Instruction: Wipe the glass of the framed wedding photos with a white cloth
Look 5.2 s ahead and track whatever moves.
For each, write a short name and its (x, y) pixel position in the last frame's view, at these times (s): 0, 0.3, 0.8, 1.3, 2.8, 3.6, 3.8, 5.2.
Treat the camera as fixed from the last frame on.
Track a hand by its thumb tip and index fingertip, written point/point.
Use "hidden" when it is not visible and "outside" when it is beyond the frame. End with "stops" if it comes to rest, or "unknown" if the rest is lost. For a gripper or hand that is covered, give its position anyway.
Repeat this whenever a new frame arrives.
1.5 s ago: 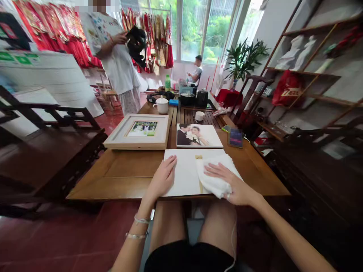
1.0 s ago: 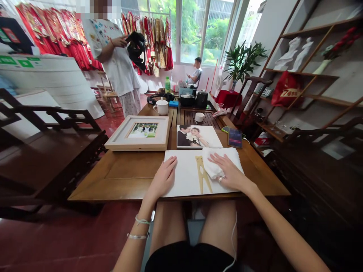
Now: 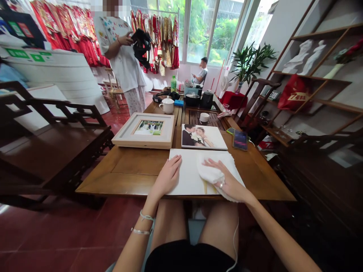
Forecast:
white cloth: (218, 174) (217, 174) (206, 168) (209, 158) (197, 156) (224, 157) (230, 164) (216, 160)
right hand: (210, 180)/(203, 165) (213, 180)/(203, 168) (201, 177)/(195, 162) (203, 156)/(197, 152) (193, 154)/(189, 156) (223, 155)/(216, 153) (229, 176)/(221, 160) (209, 160)/(203, 150)

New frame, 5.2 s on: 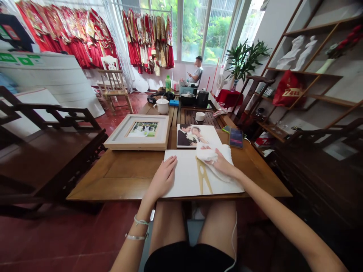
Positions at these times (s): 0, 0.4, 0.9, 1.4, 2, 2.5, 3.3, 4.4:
white cloth: (212, 159) (205, 182) (198, 158) (199, 174) (194, 190) (182, 154) (225, 176) (200, 189)
left hand: (174, 169)/(180, 160) (174, 169)/(180, 160) (174, 169)/(180, 160) (174, 169)/(180, 160) (174, 170)/(180, 160) (175, 169)/(181, 161) (175, 169)/(180, 160) (167, 162)/(169, 156)
right hand: (204, 160)/(199, 150) (207, 208)/(187, 182) (193, 169)/(186, 152) (193, 194)/(183, 169) (181, 216)/(175, 184) (180, 154)/(178, 156) (221, 195)/(208, 171) (217, 217)/(192, 196)

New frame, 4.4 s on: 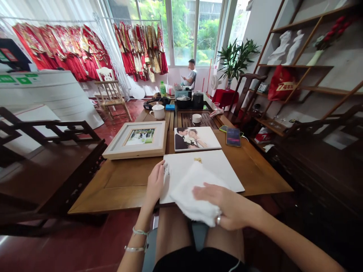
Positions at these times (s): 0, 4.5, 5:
white cloth: (199, 192) (257, 163) (257, 163)
white-backed photo panel with gold stand: (200, 174) hidden (200, 141)
frameless close-up wedding portrait: (196, 138) (193, 115) (198, 127)
left hand: (165, 167)/(167, 161) (180, 119)/(174, 119) (182, 126)/(183, 128)

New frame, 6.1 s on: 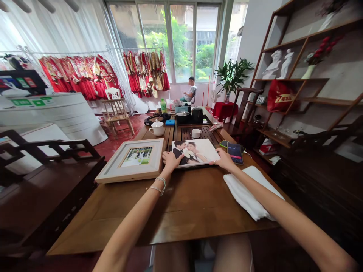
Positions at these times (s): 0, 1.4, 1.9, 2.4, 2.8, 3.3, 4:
framed wedding photo with green garden: (136, 157) (137, 158) (146, 171) (159, 191) (177, 218) (193, 227) (197, 213)
left hand: (183, 155)/(175, 154) (115, 162)/(109, 164) unknown
right hand: (209, 163)/(214, 151) (219, 196)/(214, 183) (219, 206)/(213, 198) (181, 204)/(185, 178) (216, 243)/(216, 214) (234, 243)/(228, 221) (249, 221)/(247, 203)

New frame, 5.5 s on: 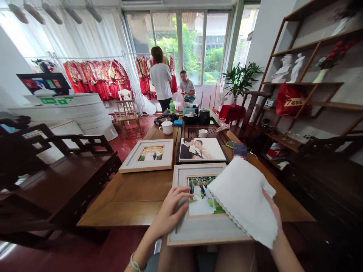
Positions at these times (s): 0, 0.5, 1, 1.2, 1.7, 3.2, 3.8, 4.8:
white cloth: (245, 196) (243, 192) (265, 207) (251, 214) hidden (217, 187) (219, 191) (249, 206)
left hand: (188, 203)/(194, 198) (188, 198)/(194, 190) (188, 199)/(194, 192) (187, 198)/(194, 192) (181, 198)/(191, 190) (182, 196)/(188, 181) (182, 193)/(188, 181) (184, 196)/(190, 184)
right hand: (260, 187)/(238, 183) (257, 182)/(240, 178) (272, 189)/(253, 192) (259, 195)/(243, 203) unknown

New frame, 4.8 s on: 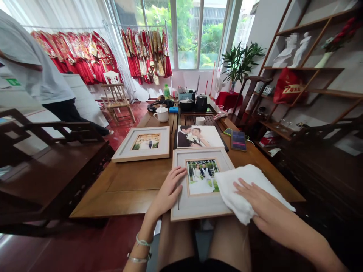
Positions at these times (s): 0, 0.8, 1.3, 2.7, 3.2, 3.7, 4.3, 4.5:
white cloth: (250, 191) (213, 157) (226, 200) (217, 164) (236, 181) (204, 207) (214, 196) (220, 163)
left hand: (183, 184)/(189, 172) (180, 185)/(191, 176) (180, 184)/(190, 174) (181, 183)/(190, 174) (181, 183)/(190, 174) (177, 177)/(187, 170) (184, 184)/(190, 173) (182, 184)/(190, 175)
right hand: (257, 212)/(230, 192) (218, 171)/(201, 159) (251, 222)/(214, 202) (224, 181)/(204, 165) (251, 206)/(223, 187) (215, 235)/(187, 212) (233, 210)/(205, 200) (228, 178)/(210, 166)

